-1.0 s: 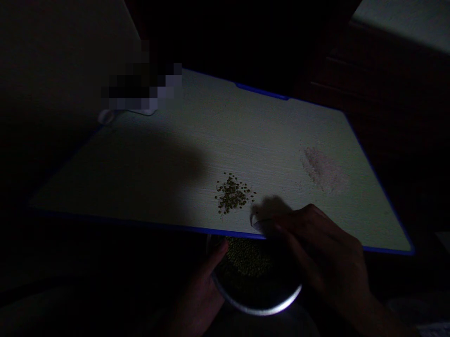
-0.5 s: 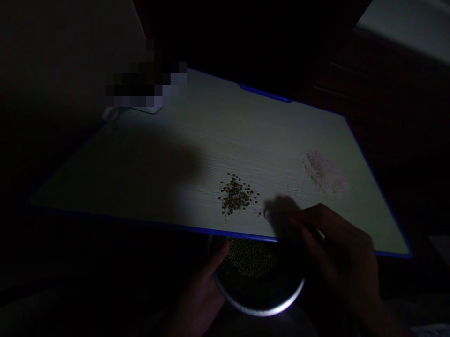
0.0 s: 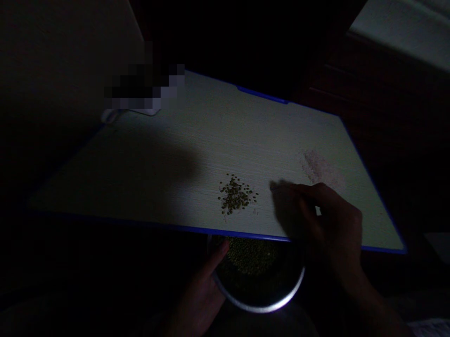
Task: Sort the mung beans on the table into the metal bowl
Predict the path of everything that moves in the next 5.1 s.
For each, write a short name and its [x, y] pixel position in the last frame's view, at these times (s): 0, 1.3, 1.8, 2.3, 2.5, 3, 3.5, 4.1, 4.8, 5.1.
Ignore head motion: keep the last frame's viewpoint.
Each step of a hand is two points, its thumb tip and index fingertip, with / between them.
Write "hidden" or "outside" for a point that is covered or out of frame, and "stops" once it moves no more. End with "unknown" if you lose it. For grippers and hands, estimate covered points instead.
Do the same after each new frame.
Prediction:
metal bowl: [257, 269] [257, 268] [254, 269] [254, 271] [254, 271] [254, 271] [250, 270] [247, 269] stops
small clear plastic scraper: [283, 189] [271, 228] [269, 180] [251, 202] [256, 211] [264, 215] [255, 222] [252, 222] [254, 225] [248, 232]
left hand: [229, 239]/[230, 235] [229, 240]/[232, 235] [223, 242]/[226, 238] [223, 245]/[227, 237] [225, 242]/[229, 236] [224, 242]/[229, 238] [220, 243]/[225, 237] stops
right hand: [298, 198]/[290, 193] [296, 232]/[282, 235] [283, 183]/[274, 180] [270, 204]/[256, 206] [284, 214]/[267, 216] [285, 222]/[274, 222] [279, 228]/[264, 226] [274, 226]/[257, 224] [279, 231]/[263, 229] [274, 237]/[260, 232]

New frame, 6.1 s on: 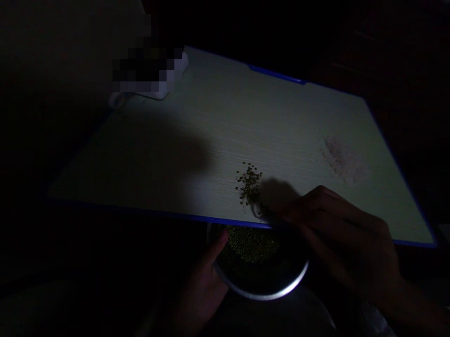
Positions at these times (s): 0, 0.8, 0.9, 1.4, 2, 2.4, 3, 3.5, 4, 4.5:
metal bowl: [258, 256] [259, 256] [259, 255] [268, 256] stops
small clear plastic scraper: [265, 213] [266, 184] [265, 197] [291, 207] [287, 200] [282, 211] [277, 205] [286, 216] [289, 220] [281, 216]
left hand: [228, 230]/[230, 228] [228, 232]/[231, 224] [228, 230]/[231, 225] [237, 227]/[238, 224] [233, 231]/[236, 227] [230, 234]/[235, 226] [232, 232]/[237, 224] [237, 231]/[239, 224] stops
right hand: [297, 227]/[282, 223] [286, 189]/[271, 186] [288, 200]/[272, 201] [319, 221]/[309, 217] [315, 216]/[305, 212] [311, 219]/[296, 216] [304, 209]/[286, 211] [315, 214]/[299, 215] [316, 227]/[302, 222] [308, 225]/[294, 218]

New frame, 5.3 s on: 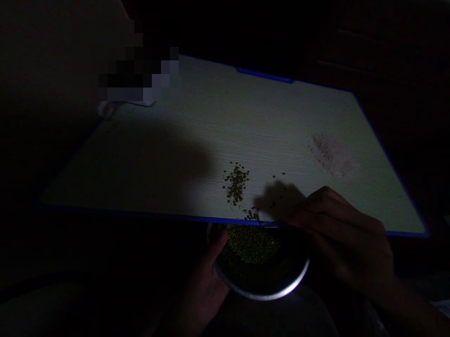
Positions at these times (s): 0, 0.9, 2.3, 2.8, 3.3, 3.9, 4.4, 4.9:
metal bowl: [259, 256] [259, 257] [260, 257] [259, 256] [258, 256] [252, 256] [246, 256] [247, 255]
small clear plastic scraper: [271, 221] [272, 208] [267, 212] [268, 218] [271, 205] [262, 209] [250, 213] [259, 205]
left hand: [227, 234]/[232, 224] [228, 231]/[234, 224] [228, 235]/[234, 227] [227, 232]/[233, 226] [226, 233]/[231, 226] [225, 231]/[226, 226] [216, 233]/[220, 229] [218, 230]/[223, 227]
right hand: [303, 229]/[285, 223] [301, 218]/[287, 215] [297, 218]/[280, 215] [300, 224]/[285, 220] [300, 216]/[284, 209] [287, 220]/[271, 215] [276, 210]/[259, 213] [286, 212]/[274, 210]

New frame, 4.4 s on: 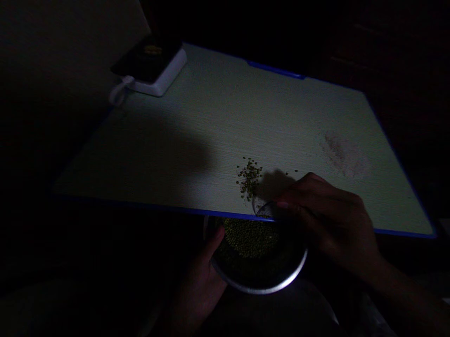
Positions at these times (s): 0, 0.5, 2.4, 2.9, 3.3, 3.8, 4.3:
metal bowl: [256, 250] [257, 249] hidden [251, 249] [260, 251] [279, 252] [277, 254]
small clear plastic scraper: [264, 207] [272, 200] [246, 161] [302, 145] [288, 146] [309, 177] [290, 198]
right hand: [290, 205]/[274, 208] [300, 208]/[289, 205] [256, 153]/[248, 151] [326, 146]/[316, 140] [305, 144]/[291, 142] [337, 181]/[324, 179] [314, 204]/[296, 203]

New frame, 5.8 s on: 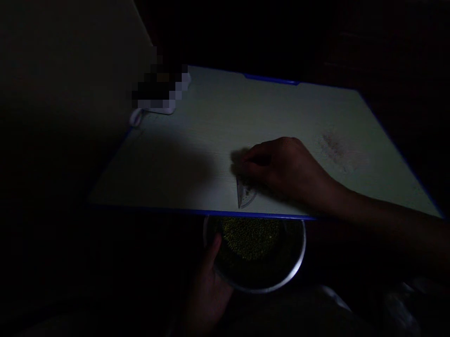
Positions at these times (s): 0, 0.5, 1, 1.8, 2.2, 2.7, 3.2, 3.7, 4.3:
metal bowl: [255, 249] [262, 248] [274, 246] [285, 248] [285, 248] [300, 247] [302, 247] [293, 246] [294, 246]
small clear plastic scraper: [245, 190] [283, 189] [281, 136] [304, 162] [315, 184] [320, 190] [310, 204] [298, 206] [308, 180]
small pile of mung beans: [247, 190] [283, 191] [283, 187] stops
left hand: [222, 237]/[223, 231] [233, 231]/[232, 224] [241, 223]/[242, 214] [248, 222]/[259, 216] [252, 226]/[257, 217] [268, 225]/[271, 219] [266, 223]/[268, 216] [257, 226]/[262, 219] [261, 226]/[262, 218]
right hand: [248, 167]/[242, 167] [294, 165]/[285, 167] [299, 137]/[287, 136] [325, 167]/[309, 166] [340, 189]/[322, 187] [346, 197]/[328, 193] [342, 214]/[324, 211] [333, 213]/[309, 211] [332, 186]/[317, 184]

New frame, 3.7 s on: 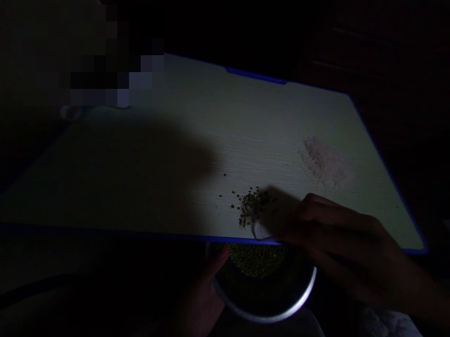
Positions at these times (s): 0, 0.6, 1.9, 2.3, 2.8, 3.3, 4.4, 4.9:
small clear plastic scraper: [264, 232] [283, 196] [280, 217] [276, 224] [279, 218] [272, 218] [283, 203] [278, 223]
right hand: [305, 244]/[276, 240] [309, 206]/[292, 202] [317, 220]/[292, 218] [310, 232]/[289, 232] [311, 227]/[293, 226] [303, 226]/[285, 223] [312, 214]/[297, 209] [313, 232]/[290, 225]

